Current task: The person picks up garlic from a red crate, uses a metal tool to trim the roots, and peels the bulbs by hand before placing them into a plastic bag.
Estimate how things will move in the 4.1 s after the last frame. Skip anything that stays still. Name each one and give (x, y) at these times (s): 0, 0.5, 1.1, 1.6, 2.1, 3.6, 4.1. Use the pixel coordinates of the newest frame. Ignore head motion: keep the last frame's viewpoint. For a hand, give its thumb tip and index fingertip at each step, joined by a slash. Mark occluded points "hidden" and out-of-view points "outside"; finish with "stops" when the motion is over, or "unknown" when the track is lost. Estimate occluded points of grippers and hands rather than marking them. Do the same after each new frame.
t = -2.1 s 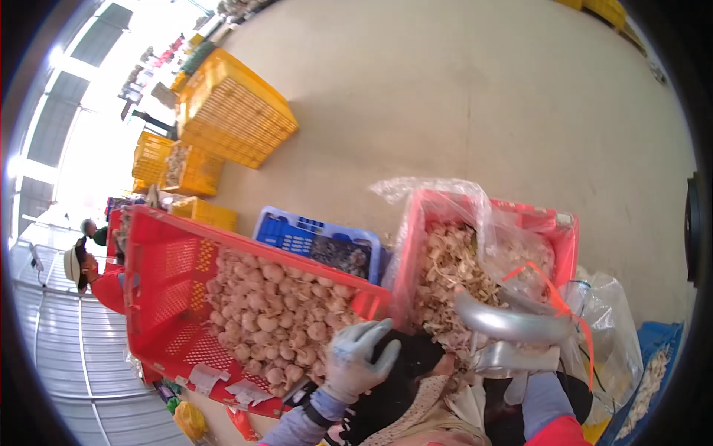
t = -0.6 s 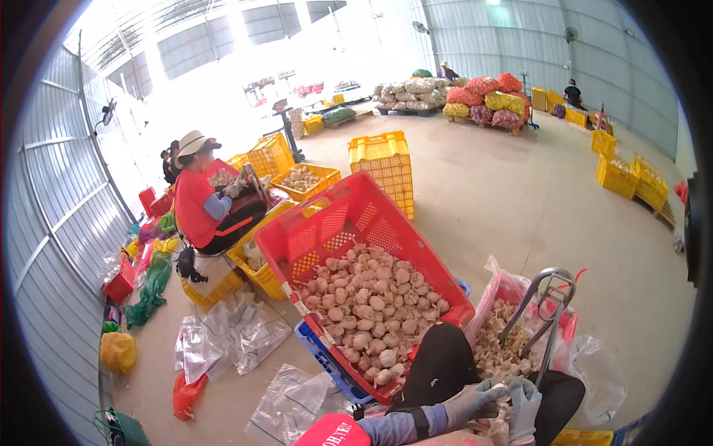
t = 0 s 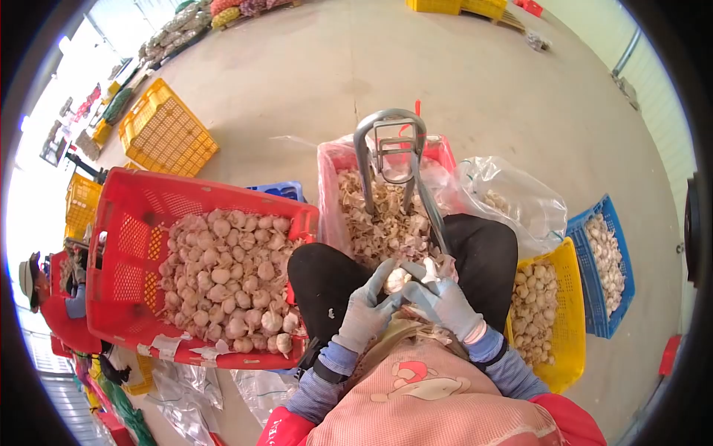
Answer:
garlic bulb: (398, 280) (413, 268) (413, 272) (416, 268) (388, 268) (396, 201) (398, 197)
left hand: (402, 295)/(392, 263) (380, 282)/(379, 262) (403, 273)/(400, 259) (393, 273)/(394, 263) (384, 272)/(385, 250) (409, 208)/(387, 188) (412, 202)/(396, 189)
right hand: (407, 291)/(408, 272) (402, 285)/(413, 255) (426, 249)/(402, 276) (432, 248)/(407, 273) (412, 270)/(411, 265) (434, 218)/(432, 223) (429, 223)/(438, 216)

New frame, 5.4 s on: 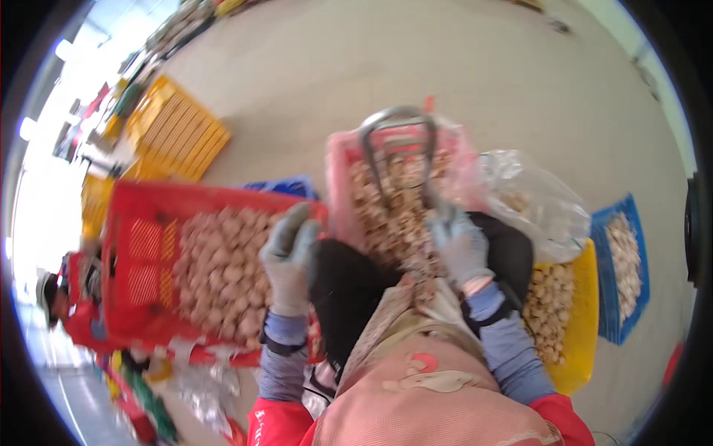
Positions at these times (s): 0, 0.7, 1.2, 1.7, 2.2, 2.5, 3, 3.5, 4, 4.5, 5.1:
garlic bulb: hidden hidden (307, 260) (386, 256) (395, 204) (411, 207) (412, 206) (408, 204) (428, 252) (395, 238) (400, 214)
left hand: (308, 228)/(302, 211) (263, 282)/(255, 274) (301, 276)/(301, 248) (397, 274)/(389, 240) (382, 214)/(394, 196) (407, 214)/(411, 192) (418, 212)/(412, 197) (416, 217)/(408, 198) (407, 272)/(397, 233) (402, 248)/(386, 218) (402, 223)/(396, 200)
right hand: (432, 220)/(445, 209) (433, 222)/(452, 209) (386, 268)/(379, 249) (401, 263)/(412, 230) (435, 236)/(448, 229) (436, 240)/(448, 234) (442, 243)/(451, 238) (438, 227)/(451, 202) (443, 239)/(416, 262) (439, 222)/(446, 213) (434, 226)/(450, 200)

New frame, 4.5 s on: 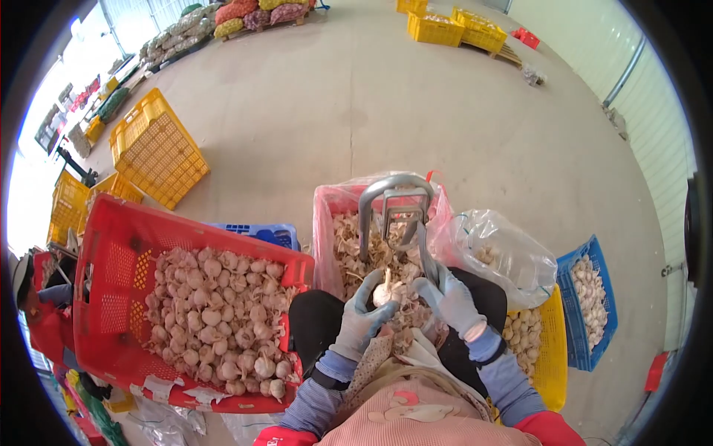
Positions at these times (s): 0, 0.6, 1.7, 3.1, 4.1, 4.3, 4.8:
garlic bulb: (387, 294) (393, 273) (452, 302) (392, 269) (407, 323) (411, 320) (401, 311)
left hand: (396, 303)/(377, 275) (398, 282)/(389, 259) (381, 298)/(382, 293) (396, 281)/(385, 256) (392, 317)/(397, 316) (386, 306)/(392, 300) (392, 315)/(397, 288)
right hand: (429, 280)/(433, 271) (425, 284)/(439, 261) (453, 310)/(462, 283) (443, 287)/(433, 282) (406, 340)/(402, 320) (416, 335)/(412, 315) (421, 304)/(417, 294)

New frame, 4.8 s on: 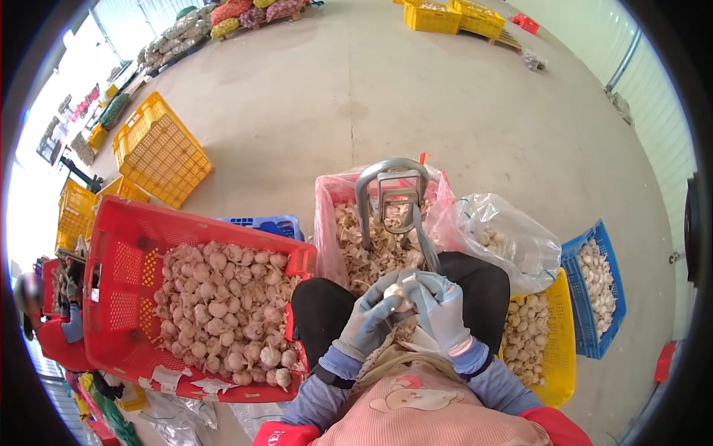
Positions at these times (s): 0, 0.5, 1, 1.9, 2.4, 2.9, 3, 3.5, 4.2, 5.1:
garlic bulb: (399, 294) (390, 251) (397, 250) hidden hidden hidden hidden hidden hidden hidden
garlic bulb: hidden hidden hidden hidden hidden (301, 283) (343, 268) (393, 251) (397, 246) (411, 294)
left hand: (389, 299)/(395, 272) (395, 263)/(382, 236) (401, 256)/(388, 240) (222, 294)/(210, 285) (277, 317)/(262, 297) (298, 301)/(290, 261) (341, 288)/(327, 247) (405, 262)/(384, 233) (408, 252)/(396, 236) (396, 312)/(382, 273)
right hand: (418, 287)/(415, 277) (432, 267)/(426, 267) (424, 269)/(432, 262) (501, 245)/(508, 229) (444, 264)/(449, 242) (431, 275)/(428, 266) (437, 276)/(432, 270) (435, 279)/(435, 265) (429, 276)/(437, 262) (425, 288)/(410, 296)

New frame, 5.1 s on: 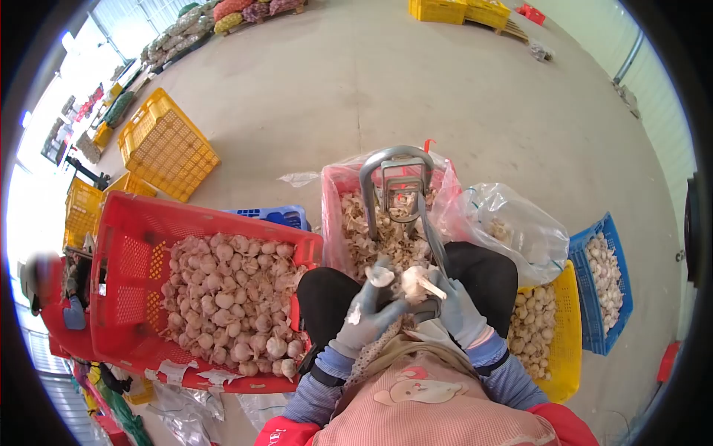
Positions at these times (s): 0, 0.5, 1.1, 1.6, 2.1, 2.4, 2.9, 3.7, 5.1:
garlic bulb: (417, 283) (380, 267) (390, 260) (398, 288) (406, 310) (407, 279) (464, 270) hidden hidden
left hand: (402, 302)/(388, 262) (380, 263)/(386, 263) (386, 251)/(395, 250) (400, 290)/(395, 276) (365, 265)/(350, 252) (392, 288)/(394, 269) (414, 277)/(421, 277) (267, 324)/(254, 310) (403, 240)/(398, 230)
right hand: (430, 277)/(415, 286) (431, 256)/(437, 245) (433, 261)/(442, 235) (406, 302)/(399, 294) (404, 311)/(399, 284) (409, 291)/(412, 263) (469, 264)/(464, 251) (440, 251)/(447, 231) (428, 260)/(437, 250)

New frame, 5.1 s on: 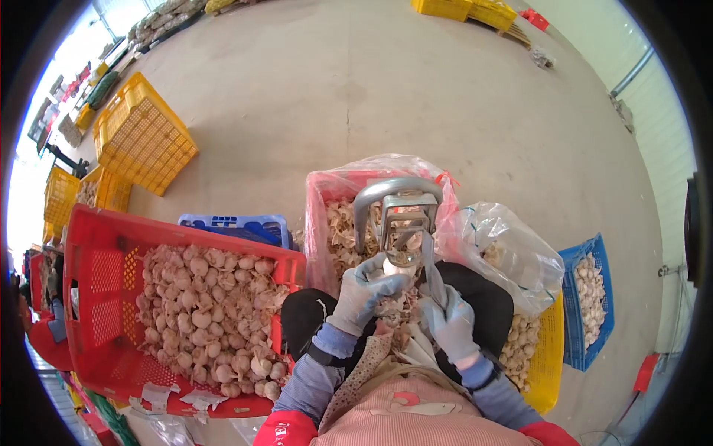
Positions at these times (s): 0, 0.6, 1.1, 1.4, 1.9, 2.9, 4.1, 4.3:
garlic bulb: (398, 268) (422, 327) (389, 322) (381, 292) (391, 297) (424, 333) hidden hidden
left hand: (401, 281)/(393, 261) (393, 328)/(395, 318) (388, 323)/(396, 311) (383, 291)/(390, 284) (382, 289)/(392, 277) (403, 329)/(405, 326) (240, 355)/(221, 341) (265, 367)/(252, 347)
right hand: (424, 300)/(434, 286) (436, 326)/(422, 307) (433, 307)/(452, 277) (456, 304)/(442, 303) (426, 312)/(448, 278) (434, 344)/(433, 320) (525, 284)/(535, 262) (474, 302)/(476, 283)

